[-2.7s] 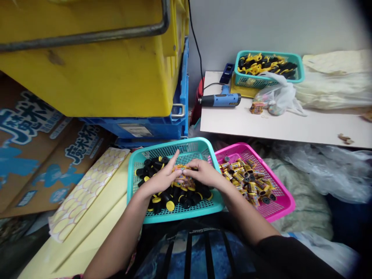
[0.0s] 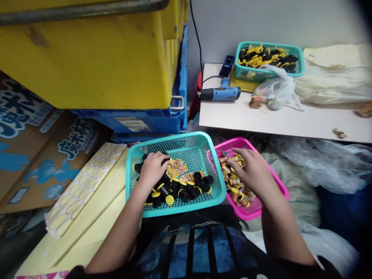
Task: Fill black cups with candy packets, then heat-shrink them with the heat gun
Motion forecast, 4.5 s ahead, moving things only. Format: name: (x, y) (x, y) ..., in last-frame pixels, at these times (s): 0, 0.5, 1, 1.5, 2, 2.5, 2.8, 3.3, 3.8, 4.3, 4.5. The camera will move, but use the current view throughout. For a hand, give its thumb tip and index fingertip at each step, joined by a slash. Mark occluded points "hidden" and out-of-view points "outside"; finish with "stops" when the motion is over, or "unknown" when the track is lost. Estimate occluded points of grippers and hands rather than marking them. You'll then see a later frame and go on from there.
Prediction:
orange printed label sleeve: hidden (175, 161) (163, 155) (149, 162) (147, 165) (140, 162) (140, 166) (145, 165) (156, 161) (159, 162) (146, 163)
black cup with yellow lid: hidden hidden hidden hidden hidden (169, 159) (158, 159) (158, 163) (170, 160) (178, 156) (209, 125)
left hand: (169, 159)/(170, 157) (168, 160)/(169, 159) (168, 158)/(163, 150) (149, 162)/(143, 155) (146, 165)/(144, 159) (134, 162)/(135, 159) (135, 165)/(138, 162) (138, 161)/(141, 159) (149, 156)/(150, 154) (147, 161)/(149, 158) (135, 158)/(140, 155)
right hand: (225, 160)/(226, 151) (180, 158)/(180, 160) (168, 159)/(170, 155) (165, 163)/(172, 169) (180, 167)/(180, 166) (168, 165)/(170, 159) (159, 164)/(162, 154) (158, 162)/(164, 159) (172, 166)/(175, 155) (169, 152)/(169, 154) (209, 112)/(202, 121)

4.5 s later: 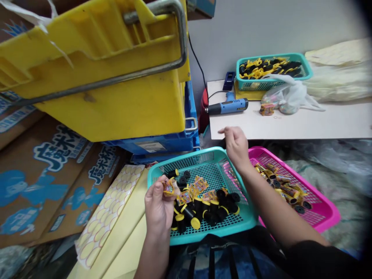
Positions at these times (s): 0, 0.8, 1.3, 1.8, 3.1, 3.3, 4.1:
orange printed label sleeve: (171, 188) (174, 189) (184, 191) (104, 177) (130, 167) (126, 161) (178, 192)
black cup with yellow lid: (224, 143) (196, 182) (198, 183) (201, 183) (207, 181) (203, 172) (195, 186)
left hand: (162, 184)/(164, 179) (165, 188)/(168, 183) (187, 193)/(190, 190) (101, 177)/(108, 175) (125, 161)/(123, 161) (120, 160)/(120, 158) (170, 192)/(170, 184)
right hand: (223, 130)/(217, 139) (203, 163)/(190, 161) (203, 161)/(191, 161) (203, 159)/(191, 162) (216, 157)/(201, 155) (208, 162)/(200, 167) (200, 192)/(196, 178)

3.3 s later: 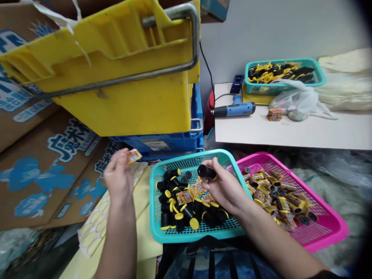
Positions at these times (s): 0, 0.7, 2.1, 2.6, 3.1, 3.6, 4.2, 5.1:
orange printed label sleeve: (133, 156) (181, 189) hidden hidden hidden hidden hidden hidden
black cup with yellow lid: (207, 172) (198, 185) hidden hidden hidden hidden hidden hidden
orange printed label sleeve: hidden hidden hidden hidden (178, 193) (158, 199) (148, 196) (168, 192)
left hand: (127, 153)/(128, 152) (173, 188)/(174, 180) (177, 182)/(170, 166) (182, 199)/(183, 196) (179, 201)/(176, 183) (155, 197)/(159, 196) (144, 196)/(148, 193) (161, 192)/(165, 189)
right hand: (213, 162)/(204, 167) (202, 191)/(199, 177) unknown

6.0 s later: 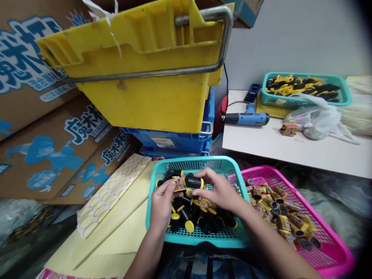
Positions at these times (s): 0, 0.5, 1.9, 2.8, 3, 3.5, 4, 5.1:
black cup with yellow lid: hidden hidden hidden (225, 187) (221, 184) (217, 184) (214, 183) (207, 181)
orange printed label sleeve: hidden hidden hidden (203, 190) (202, 180) (201, 181) (198, 184) (198, 184)
left hand: (174, 182)/(178, 179) (182, 186)/(183, 180) (197, 181)/(199, 175) (202, 187)/(201, 188) (200, 181)/(196, 176) (198, 180)/(194, 179) (195, 179)/(187, 170) (194, 183)/(194, 178)
right hand: (193, 195)/(196, 180) (193, 197)/(193, 180) (232, 186)/(230, 178) (224, 179)/(220, 177) (210, 180)/(209, 180) (203, 182)/(211, 190) (202, 177)/(203, 184) (209, 187)/(208, 175)

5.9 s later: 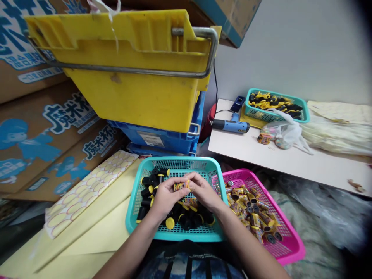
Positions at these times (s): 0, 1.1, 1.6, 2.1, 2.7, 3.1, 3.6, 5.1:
orange printed label sleeve: hidden (177, 184) (178, 180) (179, 180) (172, 176) (164, 176) (165, 180) (174, 185)
black cup with yellow lid: hidden hidden hidden hidden hidden (184, 191) (179, 178) (178, 186)
left hand: (190, 189)/(186, 182) (173, 182)/(171, 173) (170, 179)/(171, 172) (178, 185)/(173, 167) (171, 177)/(166, 169) (160, 175)/(161, 174) (160, 176)/(164, 175) (182, 188)/(180, 181)
right hand: (189, 183)/(184, 180) (184, 173)/(179, 185) (187, 182)/(182, 182) (178, 178)/(179, 167) (178, 172)/(179, 168) (184, 200)/(180, 191) (181, 184)/(182, 174) (183, 183)/(180, 181)

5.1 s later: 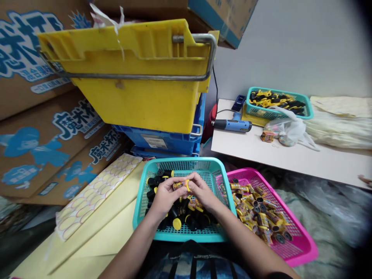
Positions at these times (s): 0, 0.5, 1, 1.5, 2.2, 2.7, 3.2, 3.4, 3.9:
orange printed label sleeve: (179, 186) (241, 187) hidden hidden hidden hidden hidden hidden hidden
black cup with yellow lid: (183, 186) (244, 185) hidden hidden hidden hidden hidden hidden hidden
orange printed label sleeve: hidden (189, 190) (189, 187) (177, 179) (166, 179) (163, 182) (168, 184) (168, 181) (171, 186)
black cup with yellow lid: hidden hidden hidden hidden hidden (184, 177) (181, 182) (178, 181) (177, 186)
left hand: (187, 188)/(185, 181) (181, 184)/(183, 182) (187, 197)/(186, 200) (175, 178)/(172, 172) (164, 177)/(166, 176) (161, 179)/(163, 178) (166, 178)/(169, 178) (172, 183)/(171, 178) (181, 190)/(179, 182)
right hand: (188, 183)/(184, 182) (234, 180)/(236, 174) (195, 186)/(196, 186) (179, 178)/(182, 182) (179, 203)/(179, 197) (184, 183)/(184, 174) (181, 188)/(182, 177) (179, 188)/(180, 177) (181, 183)/(177, 178)

